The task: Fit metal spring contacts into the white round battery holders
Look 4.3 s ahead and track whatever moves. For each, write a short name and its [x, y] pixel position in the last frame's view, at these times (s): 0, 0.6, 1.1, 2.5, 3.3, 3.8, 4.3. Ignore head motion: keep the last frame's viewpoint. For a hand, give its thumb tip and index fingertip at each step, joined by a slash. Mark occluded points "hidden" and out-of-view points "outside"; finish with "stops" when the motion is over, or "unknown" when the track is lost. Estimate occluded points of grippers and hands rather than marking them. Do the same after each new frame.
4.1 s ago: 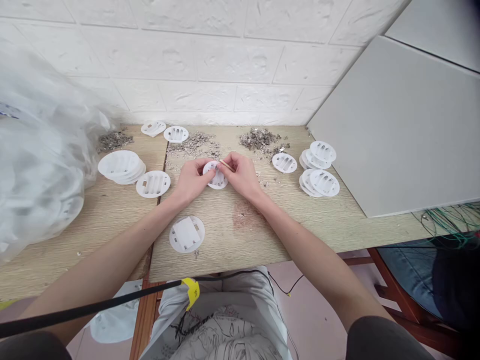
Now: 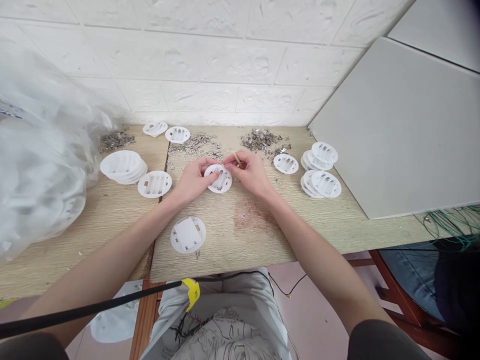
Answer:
white round battery holder: [218, 179] [218, 179] [219, 178] [218, 173] [210, 167] stops
thin metal pick tool: [237, 159] [235, 159] [227, 162] [230, 164] [241, 163] [239, 161] [229, 170]
left hand: [223, 172]/[221, 167] [223, 173]/[225, 171] [223, 175]/[223, 164] [222, 167]/[226, 173] [205, 148]/[220, 166] stops
right hand: [226, 165]/[223, 166] [226, 166]/[222, 166] [224, 167]/[221, 170] [223, 167]/[231, 177] [248, 158]/[246, 160] [240, 160]/[237, 164] [231, 169]/[225, 170]

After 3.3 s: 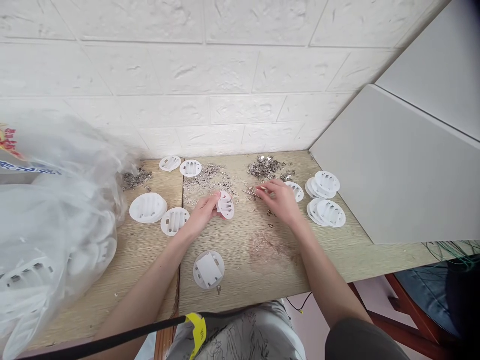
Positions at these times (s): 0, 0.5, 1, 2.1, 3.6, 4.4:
thin metal pick tool: [251, 194] [249, 192] [242, 203] [245, 214] stops
left hand: [222, 190]/[234, 201] [223, 191]/[233, 204] [224, 191]/[234, 202] [230, 198]/[230, 217] [228, 198]/[236, 208] unknown
right hand: [258, 190]/[256, 190] [251, 192]/[247, 194] [244, 203]/[237, 202] [249, 207]/[239, 209] [242, 210]/[242, 216] [242, 209]/[237, 210]

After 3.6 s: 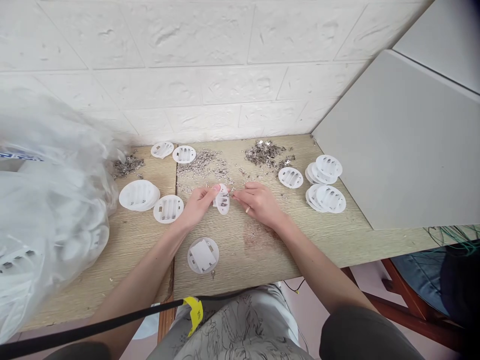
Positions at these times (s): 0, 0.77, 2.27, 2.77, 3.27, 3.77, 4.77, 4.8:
thin metal pick tool: [241, 203] [241, 202] [242, 191] [243, 191] [240, 189] [240, 191] [240, 199] [240, 199]
right hand: [236, 196]/[237, 203] [237, 196]/[232, 197] [233, 191]/[233, 194] [234, 191]/[234, 195] [238, 189]/[234, 193] [243, 192]/[233, 192] [242, 196]/[234, 199] [242, 196]/[234, 199]

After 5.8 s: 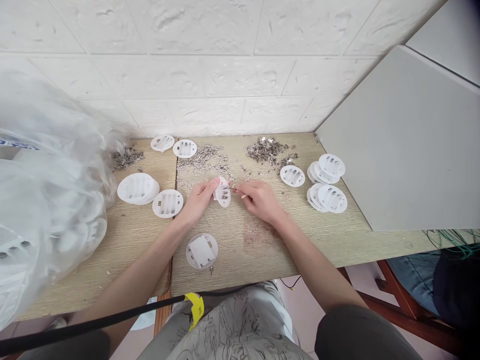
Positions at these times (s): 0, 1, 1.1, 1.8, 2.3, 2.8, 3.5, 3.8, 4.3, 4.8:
thin metal pick tool: [240, 193] [240, 192] [240, 192] [240, 194] [240, 193] [240, 193] [239, 195] [239, 195] [241, 188] [242, 182]
right hand: [243, 193]/[233, 194] [244, 192]/[234, 193] [244, 192]/[234, 193] [245, 193]/[233, 195] [244, 192]/[233, 193] [244, 192]/[235, 194] [244, 193]/[233, 196] [243, 193]/[234, 196] [241, 187]/[234, 187] [242, 183]/[237, 180]

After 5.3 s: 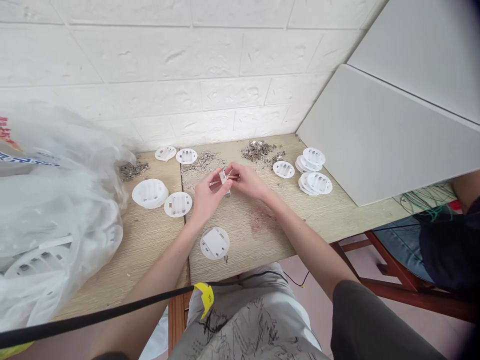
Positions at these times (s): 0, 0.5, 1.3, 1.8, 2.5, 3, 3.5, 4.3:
white round battery holder: [225, 182] [226, 183] [217, 189] [222, 191] [221, 187] [224, 190] stops
left hand: [231, 179]/[225, 169] [231, 182]/[226, 172] [220, 182]/[218, 175] [222, 183]/[225, 178] [218, 181]/[220, 176] [221, 184]/[223, 177] [221, 184]/[222, 174] [226, 180]/[223, 180]
right hand: [229, 181]/[225, 177] [230, 183]/[227, 184] [232, 183]/[229, 186] [228, 183]/[232, 187] [223, 174]/[224, 177] [224, 179]/[220, 177] [225, 178]/[221, 178] [228, 173]/[221, 166]

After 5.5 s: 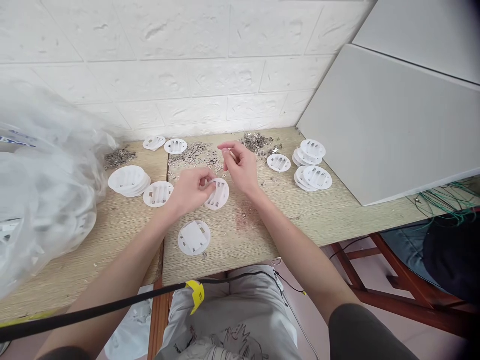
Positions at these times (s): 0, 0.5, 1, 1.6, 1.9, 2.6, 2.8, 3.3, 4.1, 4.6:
white round battery holder: [216, 194] [219, 206] [220, 208] [216, 183] [214, 179] [211, 174] [211, 175] [212, 177] [213, 176] [230, 160]
thin metal pick tool: [227, 160] [234, 160] [231, 159] [231, 161] [232, 165] [233, 171] [233, 171] [233, 171] hidden hidden
left hand: [214, 185]/[217, 185] [215, 199]/[220, 204] [215, 197]/[223, 199] [215, 175]/[218, 175] [207, 170]/[210, 172] [205, 169]/[206, 170] [205, 171]/[206, 172] [206, 173]/[208, 174] [207, 172]/[209, 174] [208, 161]/[211, 161]
right hand: [223, 146]/[218, 149] [232, 142]/[226, 145] [227, 146]/[221, 147] [230, 153]/[224, 154] [230, 160]/[228, 157] [242, 161]/[241, 159] [247, 162]/[243, 161] [245, 163]/[237, 162] [225, 156]/[224, 159] [234, 151]/[236, 156]

